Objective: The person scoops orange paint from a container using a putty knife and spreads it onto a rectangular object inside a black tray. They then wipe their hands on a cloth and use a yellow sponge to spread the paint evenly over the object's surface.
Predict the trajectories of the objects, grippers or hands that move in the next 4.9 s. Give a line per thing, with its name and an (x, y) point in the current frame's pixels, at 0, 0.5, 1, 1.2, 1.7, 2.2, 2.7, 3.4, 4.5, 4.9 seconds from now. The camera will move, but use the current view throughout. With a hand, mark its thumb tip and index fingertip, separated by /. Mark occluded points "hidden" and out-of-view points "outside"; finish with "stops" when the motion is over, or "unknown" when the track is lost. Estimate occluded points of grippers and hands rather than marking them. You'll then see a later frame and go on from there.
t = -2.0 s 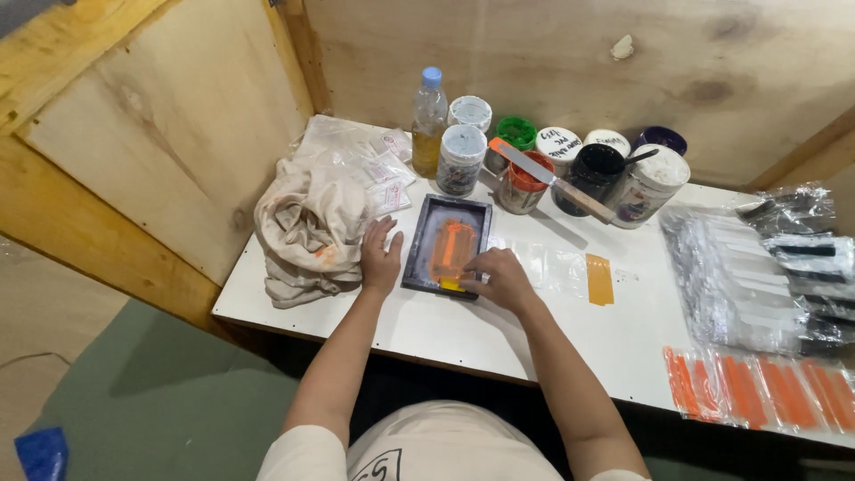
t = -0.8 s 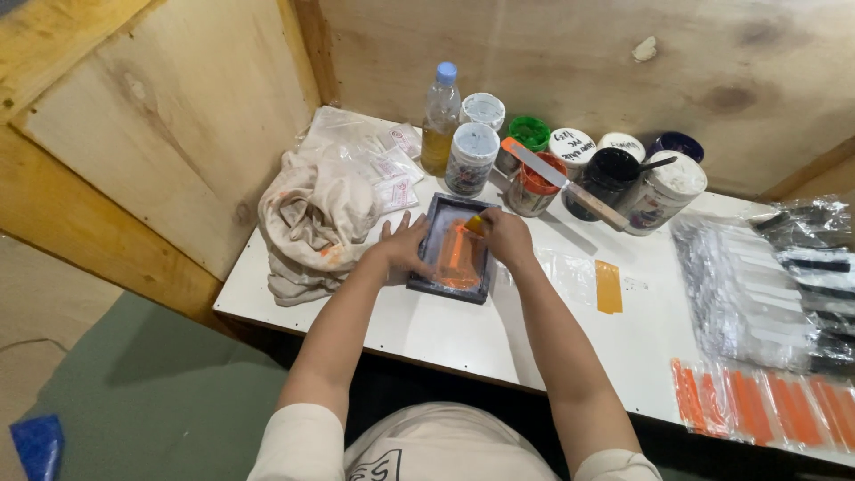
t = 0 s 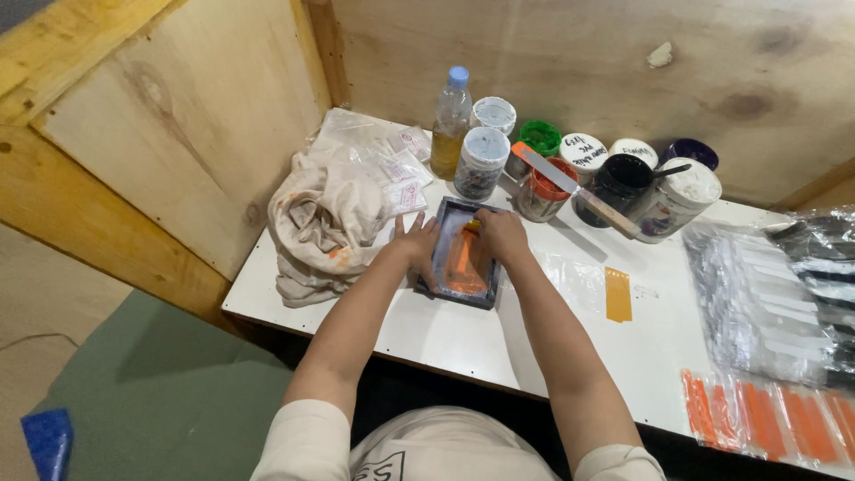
small yellow squeegee: (473, 226) (471, 223) (471, 224) (471, 225) (467, 231) (462, 256) (457, 273) (476, 225) (466, 251) (457, 272)
right hand: (481, 226)/(479, 221) (477, 224)/(475, 224) (481, 226)/(478, 228) (482, 227)/(478, 229) (478, 236)/(473, 236) (472, 265)/(469, 260) (464, 285)/(461, 278) (485, 223)/(479, 214) (472, 254)/(464, 247) (453, 283)/(458, 268)

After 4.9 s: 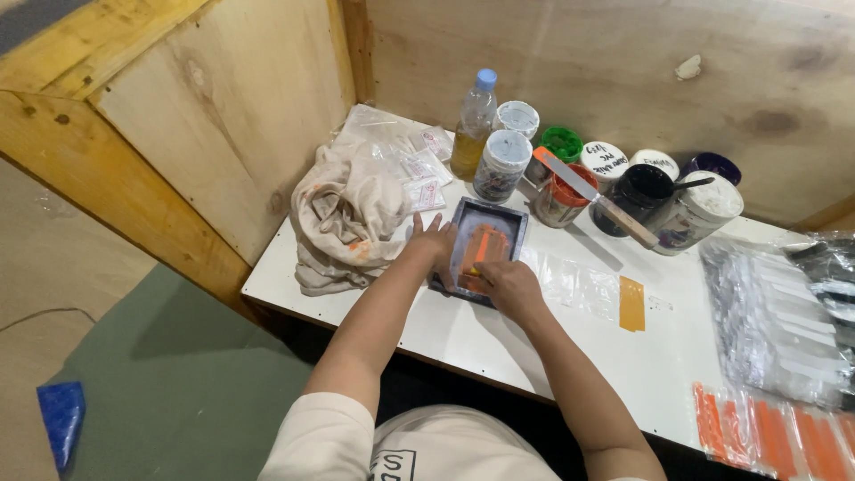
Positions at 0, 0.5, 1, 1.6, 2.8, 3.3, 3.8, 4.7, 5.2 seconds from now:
small yellow squeegee: (474, 271) (477, 274) (480, 272) (476, 278) (501, 259) (495, 226) (489, 229) (478, 261) (473, 275)
right hand: (470, 281)/(475, 267) (485, 284)/(479, 274) (486, 280)/(486, 276) (486, 283)/(484, 279) (508, 260)/(509, 254) (502, 226)/(495, 217) (495, 227)/(490, 221) (481, 274)/(480, 260) (484, 286)/(475, 276)

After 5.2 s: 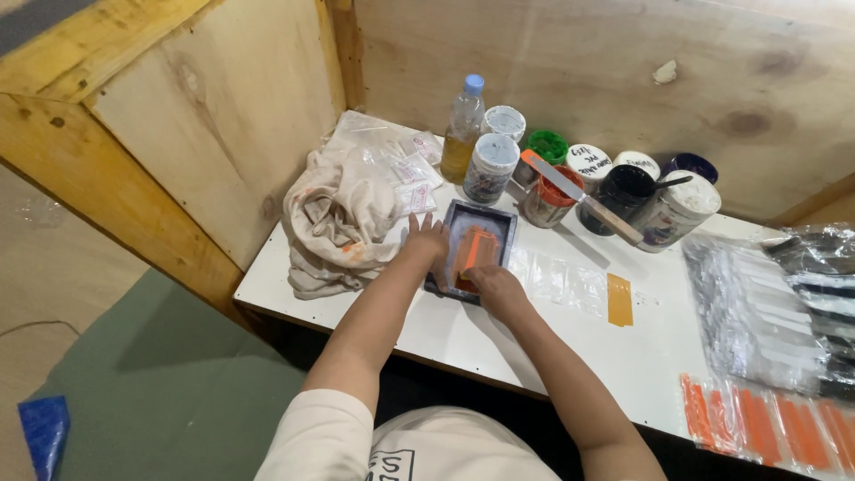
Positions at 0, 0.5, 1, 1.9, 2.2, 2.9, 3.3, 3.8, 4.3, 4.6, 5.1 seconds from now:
small yellow squeegee: (465, 275) (468, 274) (470, 281) (471, 281) (495, 260) (467, 274) (466, 279) (497, 240) (478, 220) (477, 224) (473, 232)
left hand: (443, 293)/(447, 228) (437, 290)/(446, 227) (442, 292)/(446, 228) (443, 294)/(445, 229) (438, 292)/(444, 229) (443, 293)/(445, 228) (443, 293)/(445, 228) (433, 287)/(444, 228) (427, 274)/(444, 227) (426, 276)/(444, 226) (426, 281)/(443, 226)
right hand: (476, 285)/(466, 276) (478, 278)/(472, 269) (476, 281)/(473, 279) (481, 281)/(475, 278) (503, 258)/(504, 245) (476, 281)/(470, 272) (475, 285)/(471, 281) (505, 242)/(505, 230) (485, 216)/(480, 211) (484, 222)/(478, 215) (476, 230)/(475, 226)

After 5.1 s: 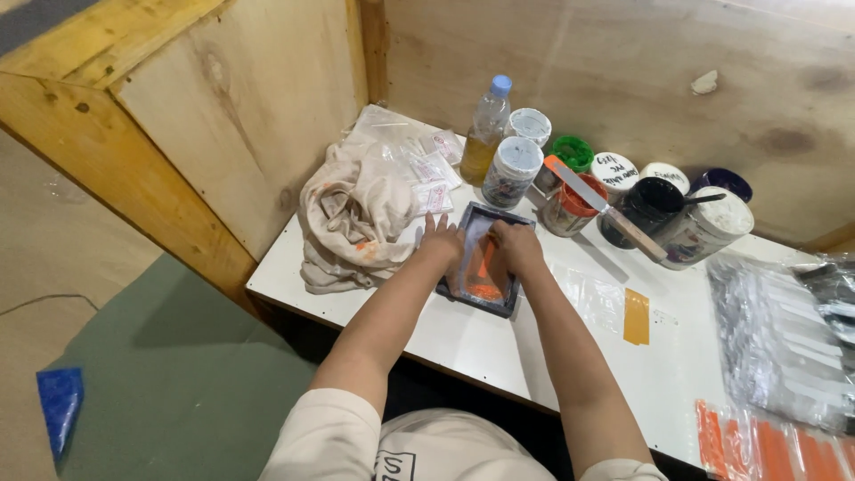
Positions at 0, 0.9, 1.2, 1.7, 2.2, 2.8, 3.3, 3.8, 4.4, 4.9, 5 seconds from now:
small yellow squeegee: (492, 238) (474, 278) (489, 270) (481, 278) (480, 279) (499, 226) (496, 231) (496, 231) (493, 235) (478, 268) (474, 275)
left hand: (442, 286)/(462, 230) (451, 293)/(463, 232) (443, 283)/(462, 231) (444, 269)/(465, 229) stops
right hand: (496, 236)/(495, 232) (479, 286)/(474, 276) (491, 275)/(489, 266) (489, 280)/(487, 270) (490, 281)/(484, 272) (509, 222)/(502, 215) (505, 226)/(500, 217) (507, 226)/(499, 218) (498, 232)/(495, 228) (480, 274)/(477, 260) (479, 283)/(473, 271)

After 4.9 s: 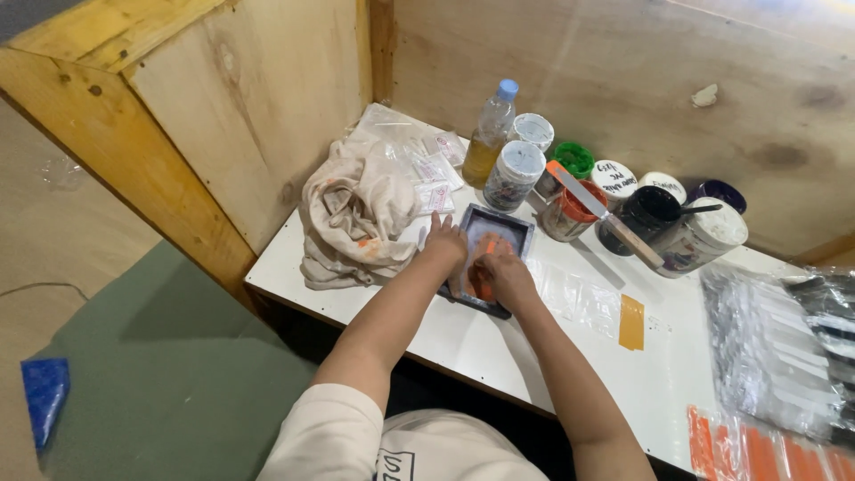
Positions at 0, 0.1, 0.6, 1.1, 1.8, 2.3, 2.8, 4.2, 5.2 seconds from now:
small yellow squeegee: (477, 269) (474, 276) (498, 261) (480, 282) (479, 279) (479, 278) (480, 279) (478, 280) (493, 270)
right hand: (479, 275)/(476, 261) (477, 284)/(472, 272) (503, 259)/(500, 246) (482, 288)/(478, 281) (482, 287)/(478, 279) (483, 287)/(479, 279) (486, 289)/(480, 280) (488, 285)/(482, 277) (501, 274)/(499, 264)

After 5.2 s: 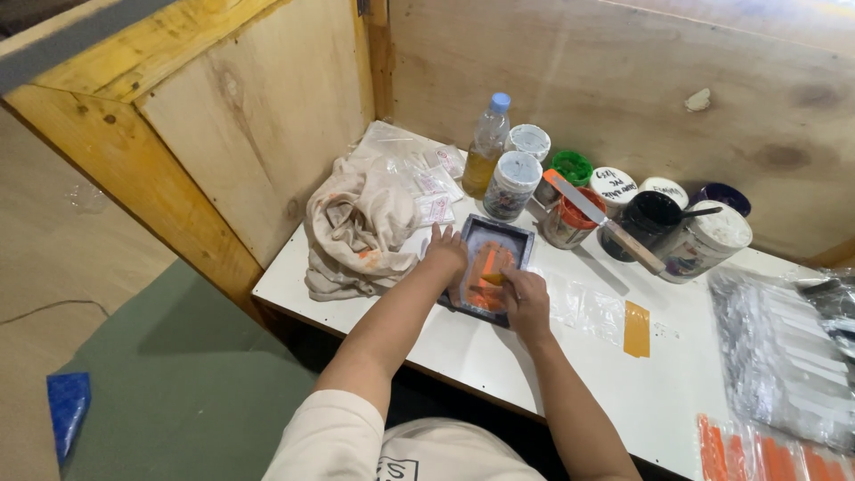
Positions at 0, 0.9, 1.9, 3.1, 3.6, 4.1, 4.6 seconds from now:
small yellow squeegee: (494, 278) (490, 286) (505, 255) (484, 259) (480, 290) (503, 246) (495, 243)
right hand: (503, 282)/(500, 271) (490, 286)/(491, 279) (515, 259)/(510, 251) (484, 267)/(484, 269) (484, 303)/(481, 300) (512, 244)/(506, 233) (505, 243)/(495, 237)

